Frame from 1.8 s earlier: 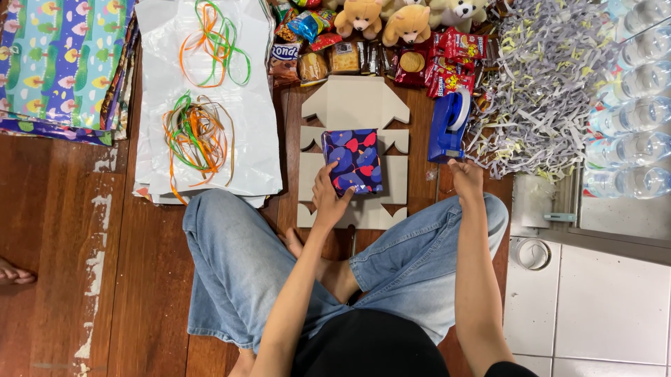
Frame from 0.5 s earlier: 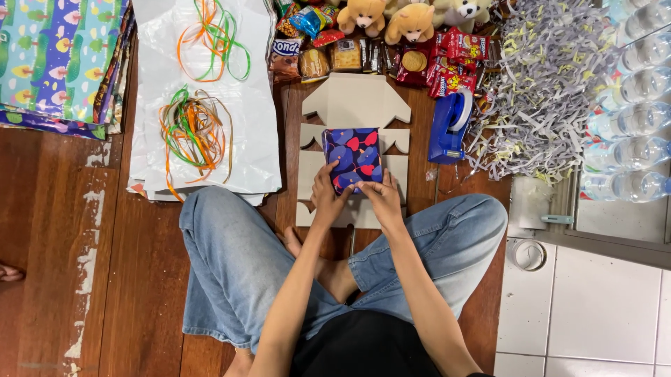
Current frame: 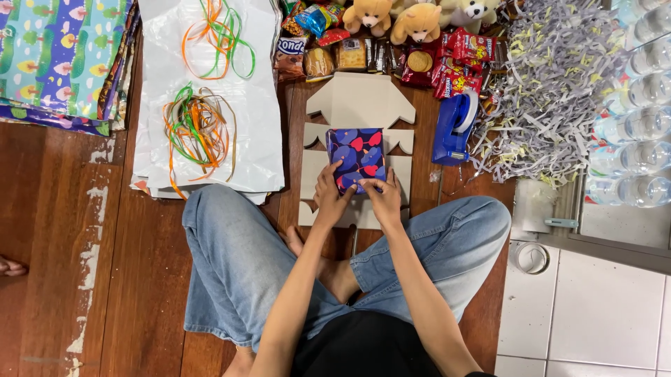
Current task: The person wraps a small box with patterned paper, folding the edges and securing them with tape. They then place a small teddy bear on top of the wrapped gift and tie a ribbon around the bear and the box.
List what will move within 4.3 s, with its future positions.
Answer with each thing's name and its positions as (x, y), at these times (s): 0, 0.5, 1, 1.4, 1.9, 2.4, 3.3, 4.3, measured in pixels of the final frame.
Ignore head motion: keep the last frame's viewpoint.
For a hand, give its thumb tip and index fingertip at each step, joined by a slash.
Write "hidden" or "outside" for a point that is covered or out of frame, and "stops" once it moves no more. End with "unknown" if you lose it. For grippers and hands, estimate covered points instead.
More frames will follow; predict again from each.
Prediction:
small box wrapped in purple patterned paper: (356, 160) (357, 161) (357, 161) (354, 161) (355, 161) (351, 178) stops
left hand: (356, 185)/(341, 161) (354, 185)/(341, 161) (353, 186)/(340, 162) (353, 185)/(340, 161) (354, 182)/(345, 159) (347, 199)/(341, 178) stops
right hand: (362, 182)/(361, 180) (360, 185)/(360, 175) (357, 178)/(352, 172) (359, 180)/(369, 154) (371, 166)/(370, 152) (371, 182)/(366, 170) (372, 188)/(366, 176) (370, 185)/(366, 176)

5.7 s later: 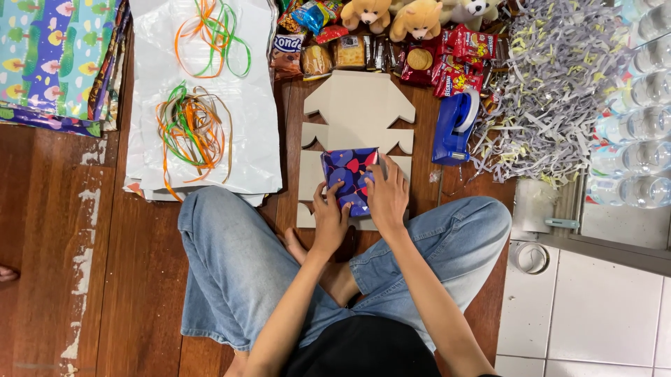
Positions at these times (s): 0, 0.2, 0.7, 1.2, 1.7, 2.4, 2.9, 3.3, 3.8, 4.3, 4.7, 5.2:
small box wrapped in purple patterned paper: (352, 181) (352, 181) (352, 181) (353, 183) (353, 182) (354, 183) (355, 182) (353, 181) (354, 181) (356, 183) (355, 181) (359, 169)
left hand: (349, 203)/(342, 182) (349, 203)/(343, 182) (349, 203)/(343, 181) (350, 203)/(344, 182) (350, 204)/(344, 182) (349, 203)/(345, 182) (348, 204)/(346, 181) (362, 200)/(370, 175) (362, 196)/(372, 179) (337, 193)/(333, 176) (336, 200)/(327, 183) (340, 199)/(330, 173)
right hand: (366, 178)/(369, 173) (364, 178)/(370, 175) (365, 174)/(370, 175) (362, 179)/(367, 185) (362, 184)/(367, 188) (366, 193)/(368, 196) (405, 180)/(403, 180) (441, 174)/(440, 174) (435, 174)/(437, 178) (439, 172)/(440, 184) (378, 185)/(381, 178) (382, 186)/(389, 162)

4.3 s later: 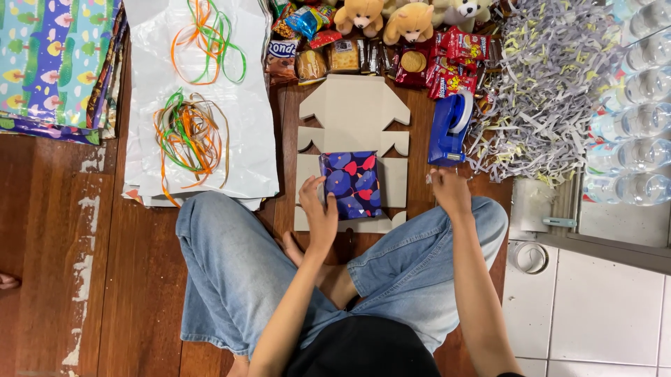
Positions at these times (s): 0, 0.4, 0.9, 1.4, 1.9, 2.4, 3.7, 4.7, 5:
small box wrapped in purple patterned paper: (351, 185) (351, 184) (354, 171) (355, 173) (357, 170) (355, 170) stops
left hand: (332, 195)/(327, 178) (332, 202)/(323, 186) (335, 201)/(325, 176) (334, 198)/(324, 175) (351, 207)/(352, 186) (360, 208)/(357, 196) (367, 213)/(353, 191) (366, 211)/(358, 187) (368, 206)/(363, 204)
right hand: (434, 173)/(436, 184) (373, 187)/(376, 180) (377, 187)/(384, 163) (378, 184)/(383, 168) (378, 192)/(375, 180) (366, 198)/(368, 194) (365, 199)/(371, 197) (370, 197)/(375, 198) (372, 198)/(375, 199)

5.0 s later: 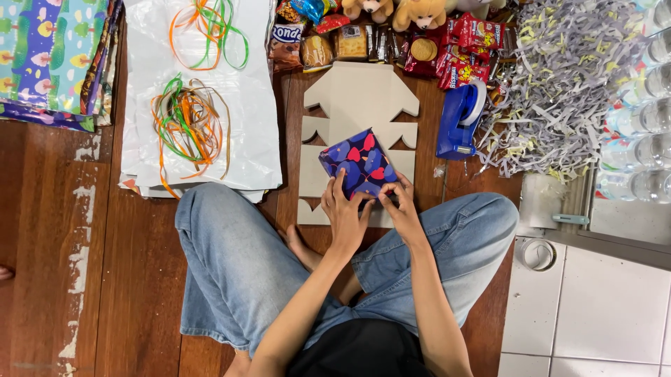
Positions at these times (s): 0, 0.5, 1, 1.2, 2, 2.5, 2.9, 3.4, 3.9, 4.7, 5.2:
small box wrapped in purple patterned paper: (360, 167) (360, 167) (358, 167) (359, 167) (358, 169) (359, 176) (371, 167) (373, 181) (354, 184) (354, 211) (356, 204)
left hand: (374, 200)/(368, 198) (370, 199)/(366, 201) (369, 198)/(365, 200) (369, 198)/(365, 200) (368, 203)/(364, 203) (339, 196)/(327, 176) (363, 213)/(358, 195) (365, 205)/(356, 168) (333, 204)/(342, 168) (340, 233)/(347, 226) (349, 219)/(345, 221)
right hand: (379, 192)/(381, 193) (381, 192)/(383, 193) (383, 191)/(385, 197) (385, 188)/(386, 193) (442, 173)/(455, 171) (411, 176)/(401, 178) (391, 174)/(399, 147) (370, 207)/(367, 163) (374, 200)/(379, 158) (370, 233)/(361, 223) (372, 218)/(366, 220)

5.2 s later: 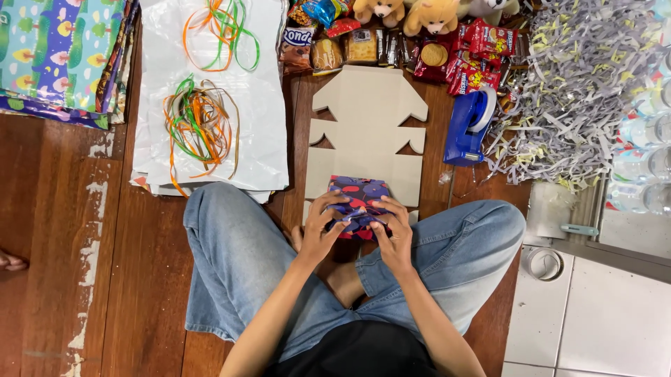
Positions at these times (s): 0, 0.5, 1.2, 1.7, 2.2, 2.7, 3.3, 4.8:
small box wrapped in purple patterned paper: (358, 207) (358, 204) (357, 203) (359, 202) (357, 195) (358, 194) (361, 192) (361, 202)
left hand: (350, 222)/(346, 224) (347, 199)/(340, 193) (331, 194)/(338, 174) (357, 212)/(354, 196) (348, 191)/(347, 200) (351, 190)/(345, 200) (349, 185)/(342, 187) (363, 217)/(351, 212)
right hand: (372, 222)/(367, 223) (373, 199)/(379, 191) (388, 179)/(377, 186) (369, 196)/(371, 198) (367, 192)/(368, 189) (371, 186)/(372, 196) (371, 181)/(374, 182) (370, 206)/(372, 193)

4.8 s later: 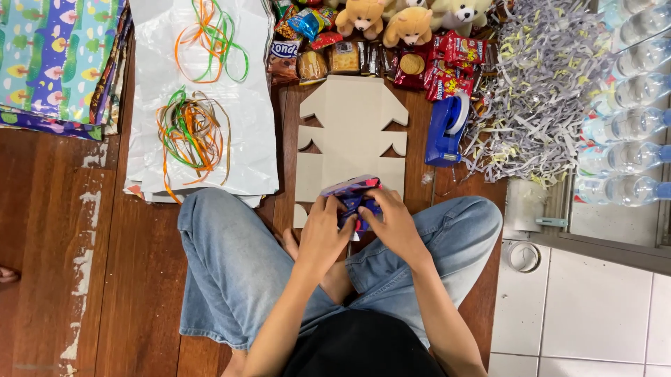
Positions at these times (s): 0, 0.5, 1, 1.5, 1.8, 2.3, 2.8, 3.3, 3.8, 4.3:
left hand: (354, 218)/(343, 214) (329, 220)/(323, 222) (336, 218)/(353, 206) (355, 225)/(356, 202) (359, 241)/(353, 208) (349, 220)/(341, 202) (355, 223)/(348, 208) (352, 224)/(356, 215) (351, 226)/(355, 218) (348, 228)/(355, 218)
right hand: (360, 208)/(362, 195) (357, 208)/(346, 202) (386, 209)/(374, 210) (373, 196)/(373, 194) (350, 183)/(365, 189) (370, 177)/(369, 179) (352, 218)/(361, 219) (381, 196)/(381, 190) (372, 175)/(370, 174) (370, 179)/(369, 177)

